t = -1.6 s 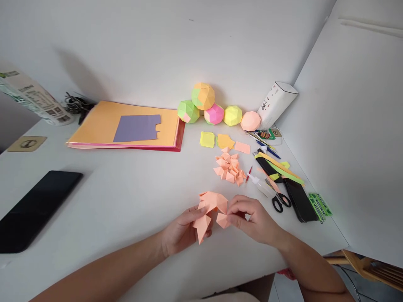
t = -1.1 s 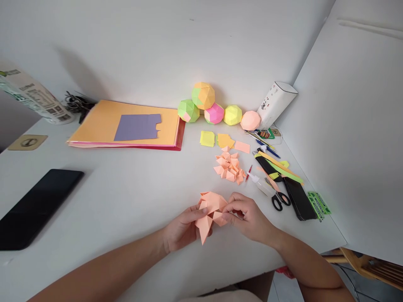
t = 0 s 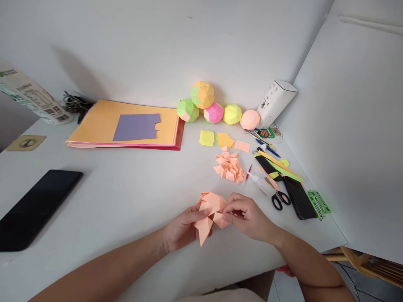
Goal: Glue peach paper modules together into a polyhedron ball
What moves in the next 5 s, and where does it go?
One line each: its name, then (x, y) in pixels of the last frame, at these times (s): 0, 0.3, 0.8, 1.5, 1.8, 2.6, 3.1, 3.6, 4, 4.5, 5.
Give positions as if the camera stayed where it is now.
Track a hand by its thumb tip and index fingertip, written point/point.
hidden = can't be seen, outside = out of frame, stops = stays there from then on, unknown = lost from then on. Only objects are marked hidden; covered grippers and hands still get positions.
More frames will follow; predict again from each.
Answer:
right hand: (223, 215)/(224, 222) (222, 216)/(223, 222) (219, 216)/(223, 221) (220, 208)/(223, 209) (218, 209)/(221, 210) (220, 209)/(225, 211) (220, 208)/(223, 217) (218, 208)/(223, 218) (218, 208)/(222, 218) (216, 208)/(219, 216) (217, 206)/(225, 215)

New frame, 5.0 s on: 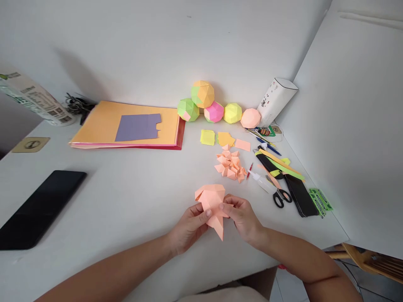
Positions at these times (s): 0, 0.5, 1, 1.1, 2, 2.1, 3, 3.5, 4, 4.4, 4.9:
partly assembled peach paper ball: (212, 206) (211, 208) (211, 207) (216, 205) (214, 212) (212, 206) (217, 225) stops
left hand: (214, 208)/(221, 209) (216, 211)/(217, 218) (215, 211)/(221, 213) (209, 209)/(223, 202) (211, 207)/(209, 196) (210, 205)/(206, 197) (216, 214)/(218, 217) (216, 215)/(218, 216) (216, 214)/(217, 215) (216, 215)/(218, 214) (215, 215)/(215, 216)
right hand: (219, 204)/(227, 213) (216, 211)/(221, 215) (219, 206)/(225, 213) (224, 209)/(232, 211) (230, 189)/(221, 193) (232, 193)/(226, 185) (225, 219)/(229, 217) (229, 221)/(231, 225) (228, 220)/(231, 223) stops

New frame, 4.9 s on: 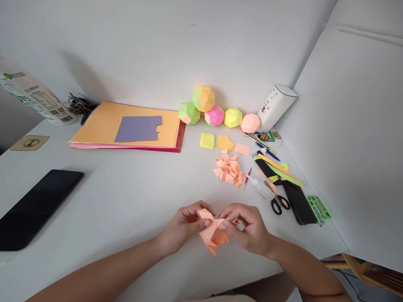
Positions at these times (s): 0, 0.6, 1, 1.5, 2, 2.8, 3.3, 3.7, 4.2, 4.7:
partly assembled peach paper ball: (212, 232) (212, 232) (212, 232) (213, 234) (210, 238) (207, 238) (206, 238) (209, 236) (208, 238) (206, 243)
left hand: (212, 221)/(212, 222) (212, 221)/(212, 222) (212, 220)/(212, 223) (209, 212)/(212, 228) (211, 214)/(211, 231) (210, 210)/(208, 228) (211, 211)/(205, 229) (213, 228)/(212, 229) (215, 232)/(213, 228) (215, 234)/(209, 233)
right hand: (225, 224)/(227, 227) (226, 223)/(228, 228) (225, 224)/(227, 228) (221, 220)/(223, 224) (217, 227)/(219, 228) (216, 236)/(219, 227) (214, 233)/(220, 223) (215, 225)/(216, 217) (215, 225)/(215, 218) (210, 229)/(213, 226)

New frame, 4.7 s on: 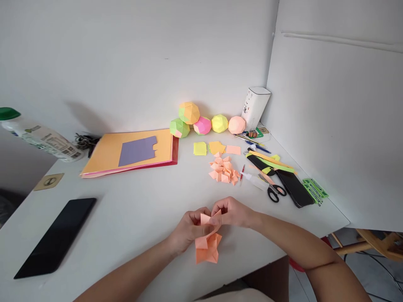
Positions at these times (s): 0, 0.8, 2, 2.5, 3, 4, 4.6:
partly assembled peach paper ball: (208, 237) (210, 197) (209, 197) (207, 197) (204, 202) (205, 205) (207, 199)
left hand: (215, 227)/(210, 228) (190, 196)/(206, 191) (183, 195)/(217, 199) (209, 213)/(214, 209) (207, 211)/(214, 206) (204, 210)/(211, 209) (203, 207)/(206, 206)
right hand: (209, 224)/(214, 221) (228, 188)/(227, 194) (224, 188)/(221, 191) (223, 193)/(223, 196) (216, 208)/(211, 205) (215, 212)/(215, 210) (221, 204)/(223, 196)

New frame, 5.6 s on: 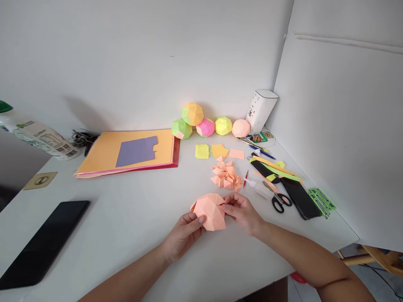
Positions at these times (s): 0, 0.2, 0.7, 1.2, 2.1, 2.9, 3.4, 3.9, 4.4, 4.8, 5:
partly assembled peach paper ball: (209, 211) (209, 210) (205, 219) (207, 221) (214, 207) (208, 207) (223, 227) (222, 234) (221, 241) stops
left hand: (204, 216)/(204, 221) (205, 217)/(209, 220) (209, 231)/(211, 220) (211, 234)/(213, 211) (210, 224)/(214, 220) (207, 217)/(206, 222) (196, 219)/(202, 219) (214, 239)/(216, 214) (213, 231)/(210, 237) (211, 226)/(213, 210) (214, 230)/(216, 225)
right hand: (223, 205)/(227, 204) (225, 201)/(226, 203) (227, 210)/(217, 210) (226, 217)/(225, 220) (226, 197)/(223, 202) (218, 215)/(211, 214) (232, 224)/(223, 225) (222, 214)/(215, 217) (218, 231)/(215, 223) (218, 223)/(216, 222) (217, 227)/(214, 225)

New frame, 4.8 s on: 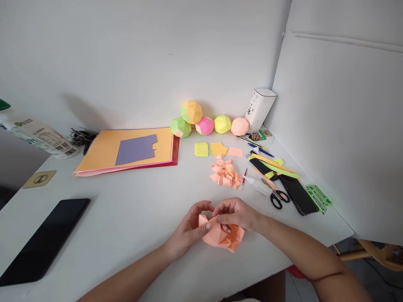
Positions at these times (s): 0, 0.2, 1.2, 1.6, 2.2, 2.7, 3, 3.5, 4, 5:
partly assembled peach paper ball: (220, 234) (221, 236) (219, 236) (217, 236) (217, 228) (216, 227) (216, 227) (215, 232) (212, 227) (211, 235)
folded peach paper module: hidden hidden hidden hidden (228, 182) (224, 195) (220, 204) (216, 211) (215, 209) (214, 213)
small white glue bottle: (259, 186) (259, 186) (259, 186) (259, 186) (259, 186) (259, 186) (259, 186) (259, 186) (257, 184) (237, 212)
left hand: (210, 221)/(213, 206) (213, 226)/(216, 221) (209, 223)/(209, 227) (213, 229)/(209, 233) (208, 223)/(204, 230) (206, 224)/(204, 229) (205, 228)/(201, 231) (206, 226)/(203, 230) (205, 218)/(205, 223) (207, 225)/(209, 231)
right hand: (217, 219)/(215, 218) (217, 222)/(214, 220) (217, 225)/(214, 222) (217, 225)/(213, 221) (228, 185)/(227, 180) (226, 196)/(227, 198) (222, 205)/(224, 207) (220, 214)/(222, 218) (260, 188)/(257, 182) (236, 226)/(234, 205)

